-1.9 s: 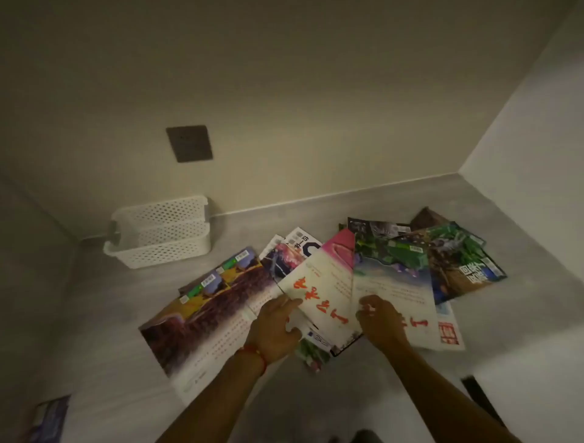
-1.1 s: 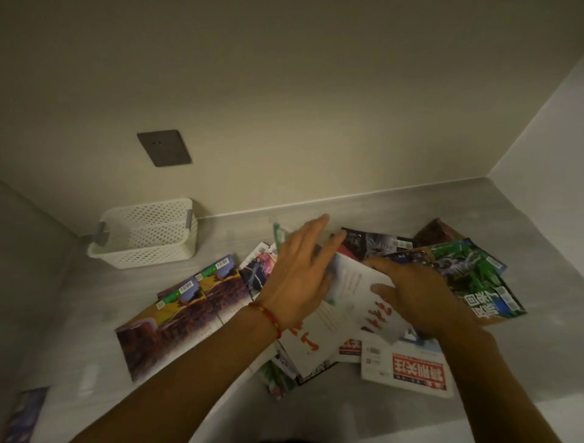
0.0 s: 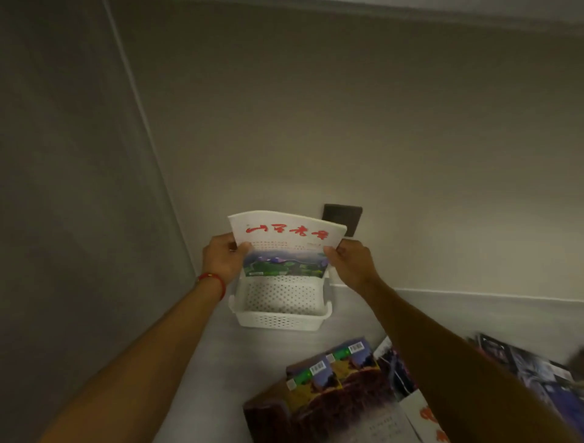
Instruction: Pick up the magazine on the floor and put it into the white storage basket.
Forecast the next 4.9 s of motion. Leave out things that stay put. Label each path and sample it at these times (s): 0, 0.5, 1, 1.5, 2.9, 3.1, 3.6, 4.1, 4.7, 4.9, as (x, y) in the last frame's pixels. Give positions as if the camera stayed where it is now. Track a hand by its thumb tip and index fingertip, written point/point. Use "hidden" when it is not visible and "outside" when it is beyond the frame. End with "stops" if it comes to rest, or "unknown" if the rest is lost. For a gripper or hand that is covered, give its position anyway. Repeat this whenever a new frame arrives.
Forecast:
white magazine with green lotus cover: (286, 245) (284, 252) (286, 247) (285, 267) (285, 267) (285, 267) (285, 267) hidden hidden hidden
white magazine with brown canyon cover: (306, 416) (306, 416) (306, 416) outside (289, 246) (280, 242) (283, 257) (286, 246) (290, 251) (290, 251)
white and pink magazine: (424, 416) (424, 416) (424, 416) (424, 416) (424, 416) (424, 416) (424, 416) (424, 416) (464, 422) (466, 422)
left hand: (248, 243)/(246, 239) (251, 245)/(250, 249) (262, 277)/(266, 259) outside/(321, 411) (244, 255)/(248, 246) (241, 238)/(241, 239) (249, 248)/(252, 255) (256, 261)/(238, 249) outside/(420, 405) outside/(430, 419)
right hand: (328, 246)/(327, 246) (324, 250)/(323, 255) (349, 311)/(342, 303) outside/(373, 428) (337, 239)/(341, 239) (325, 229)/(327, 229) (321, 244)/(322, 244) (353, 297)/(343, 287) (529, 441)/outside outside

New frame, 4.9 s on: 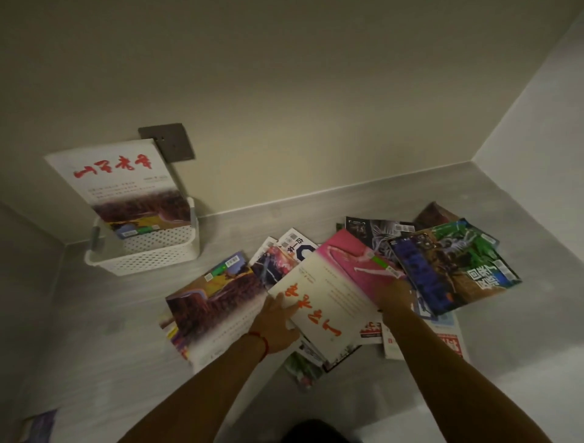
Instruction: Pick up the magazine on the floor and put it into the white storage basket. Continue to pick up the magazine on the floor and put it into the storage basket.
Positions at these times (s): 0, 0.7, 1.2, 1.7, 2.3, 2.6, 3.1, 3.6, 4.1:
white and pink magazine: (336, 290) (325, 252) (236, 225) (135, 218) (124, 189) (141, 196) (135, 192) stops
NBA magazine with blue title and green court: (456, 265) (456, 265) (456, 265) (456, 265) (456, 265) (456, 265) (456, 265) (456, 265) (441, 271)
left hand: (296, 329)/(296, 298) (304, 220)/(306, 188) (179, 250)/(187, 253) (82, 256)/(86, 251) (63, 198)/(64, 196) (86, 199)/(82, 197) (95, 211)/(79, 186) (253, 275)/(257, 264) (327, 316)/(340, 288)
right hand: (373, 287)/(381, 287) (323, 217)/(314, 207) (306, 209)/(319, 209) (167, 189)/(170, 190) (148, 163)/(154, 166) (166, 172)/(170, 176) (186, 205)/(182, 205) (362, 278)/(355, 278) (445, 294)/(475, 305)

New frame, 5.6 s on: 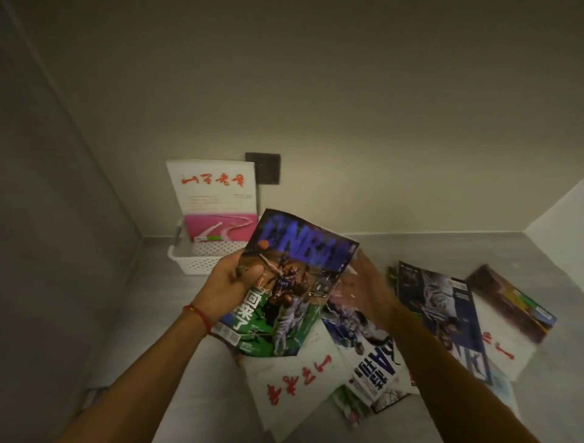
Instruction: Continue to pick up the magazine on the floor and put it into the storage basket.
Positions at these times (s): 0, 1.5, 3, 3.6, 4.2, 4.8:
NBA magazine with blue title and green court: (287, 283) (217, 200) (226, 210) stops
purple NBA magazine with Wolves player: (443, 315) (443, 315) (451, 276) (339, 272) (210, 198) (205, 196)
left hand: (262, 268)/(267, 245) (180, 209)/(179, 199) (400, 285)/(413, 258) (309, 253)/(318, 231) (167, 194)/(169, 190) (162, 196)/(161, 190)
right hand: (355, 250)/(330, 258) (260, 203)/(260, 197) (481, 272)/(477, 267) (422, 217)/(413, 213) (257, 181)/(263, 177) (242, 180)/(247, 183)

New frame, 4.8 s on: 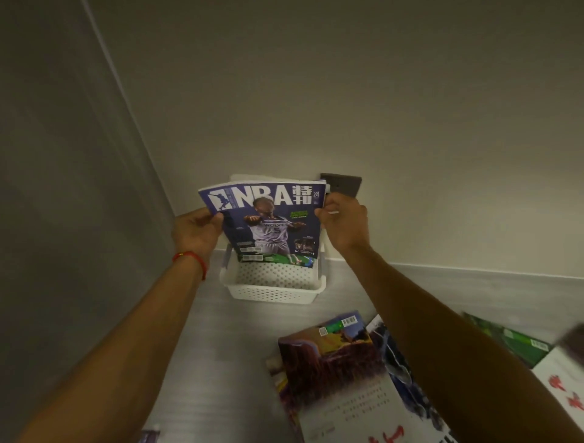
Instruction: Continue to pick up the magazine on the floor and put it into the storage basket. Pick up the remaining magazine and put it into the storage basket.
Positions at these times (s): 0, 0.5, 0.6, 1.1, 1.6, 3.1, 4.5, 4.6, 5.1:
purple NBA magazine with Wolves player: (271, 222) (278, 234) (279, 230) (272, 222) (272, 222) (272, 222) hidden hidden hidden
white magazine with green lotus cover: (511, 343) (511, 343) (511, 343) (511, 343) (529, 400) (339, 287) (278, 227) stops
left hand: (223, 218)/(221, 210) (239, 230)/(236, 225) (240, 232)/(239, 223) (276, 293)/(281, 268) (416, 418)/(426, 384) (302, 269)/(306, 256) (271, 264)/(268, 249) (307, 301)/(308, 275) (473, 426)/(485, 394)
right hand: (317, 207)/(322, 211) (328, 224)/(324, 232) (324, 227)/(323, 229) (406, 352)/(399, 342) (544, 440)/outside (388, 288)/(375, 288) (389, 316)/(382, 304) (422, 340)/(415, 331) outside

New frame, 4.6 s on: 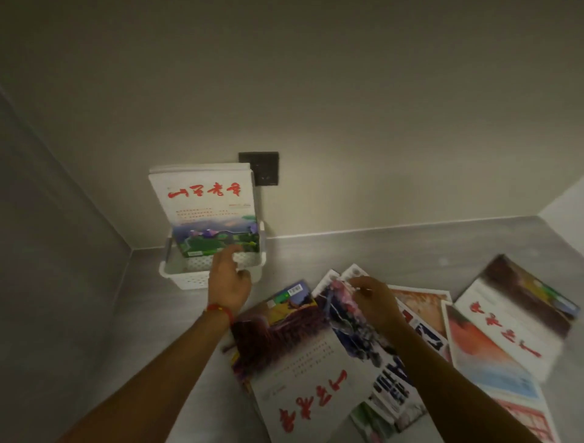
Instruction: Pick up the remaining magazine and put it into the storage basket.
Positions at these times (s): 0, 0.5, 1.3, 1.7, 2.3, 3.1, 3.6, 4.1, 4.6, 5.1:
white magazine with brown canyon cover: (516, 317) (506, 310) (470, 254) (397, 296) (252, 237) (209, 217) (213, 220) (211, 213) stops
white magazine with brown canyon cover: (299, 358) (299, 358) (299, 358) (299, 358) (299, 358) (299, 358) (299, 358) (299, 358) (295, 364) (283, 316)
left hand: (242, 275)/(242, 252) (405, 357)/(414, 328) (434, 296)/(446, 270) (407, 273)/(408, 250) (202, 225)/(203, 211) (154, 213)/(158, 213) (166, 223)/(166, 218) (210, 300)/(220, 278) (288, 353)/(296, 321) (259, 288)/(261, 285)
right hand: (355, 292)/(349, 286) (527, 351)/(549, 363) (551, 295)/(545, 283) (444, 251)/(441, 246) (303, 227)/(299, 219) (246, 188)/(247, 193) (252, 210)/(250, 203) (313, 320)/(320, 319) (322, 352)/(325, 335) (344, 258)/(356, 228)

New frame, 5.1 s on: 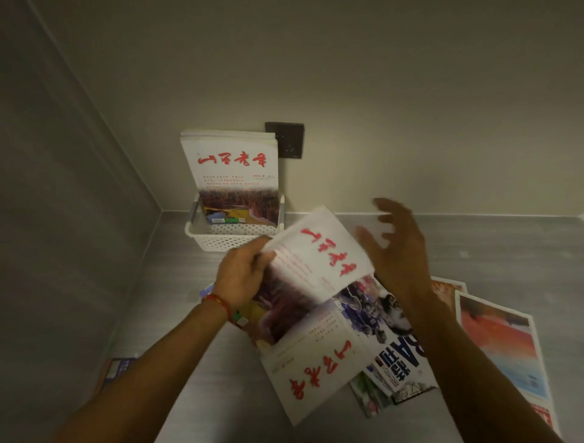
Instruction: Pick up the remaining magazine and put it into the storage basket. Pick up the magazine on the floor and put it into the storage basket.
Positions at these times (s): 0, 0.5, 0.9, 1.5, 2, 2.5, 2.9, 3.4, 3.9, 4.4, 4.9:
white magazine with brown canyon cover: (292, 277) (241, 175) (219, 171) (230, 184) (233, 179) (233, 179) (233, 179) (233, 179) (233, 179) (233, 179) hidden
white magazine with purple lantern cover: (306, 352) (306, 352) (306, 352) (306, 352) (306, 352) (298, 337) (309, 316) (268, 257) (225, 162) (233, 190) (233, 184)
left hand: (273, 250)/(275, 247) (200, 186)/(202, 175) (186, 175)/(187, 172) (204, 191)/(193, 185) (227, 255)/(233, 233) (279, 330)/(286, 301) (309, 282)/(311, 275) (232, 238)/(237, 231) (180, 165)/(185, 165) (198, 191)/(202, 193) (211, 227)/(214, 206)
right hand: (356, 229)/(373, 201) (300, 171)/(302, 175) (267, 158)/(271, 163) (271, 189)/(277, 175) (323, 292)/(332, 301) (329, 328)/(333, 312) (326, 281)/(323, 271) (320, 244)/(311, 245) (273, 151)/(277, 159) (277, 184)/(276, 189) (335, 257)/(330, 250)

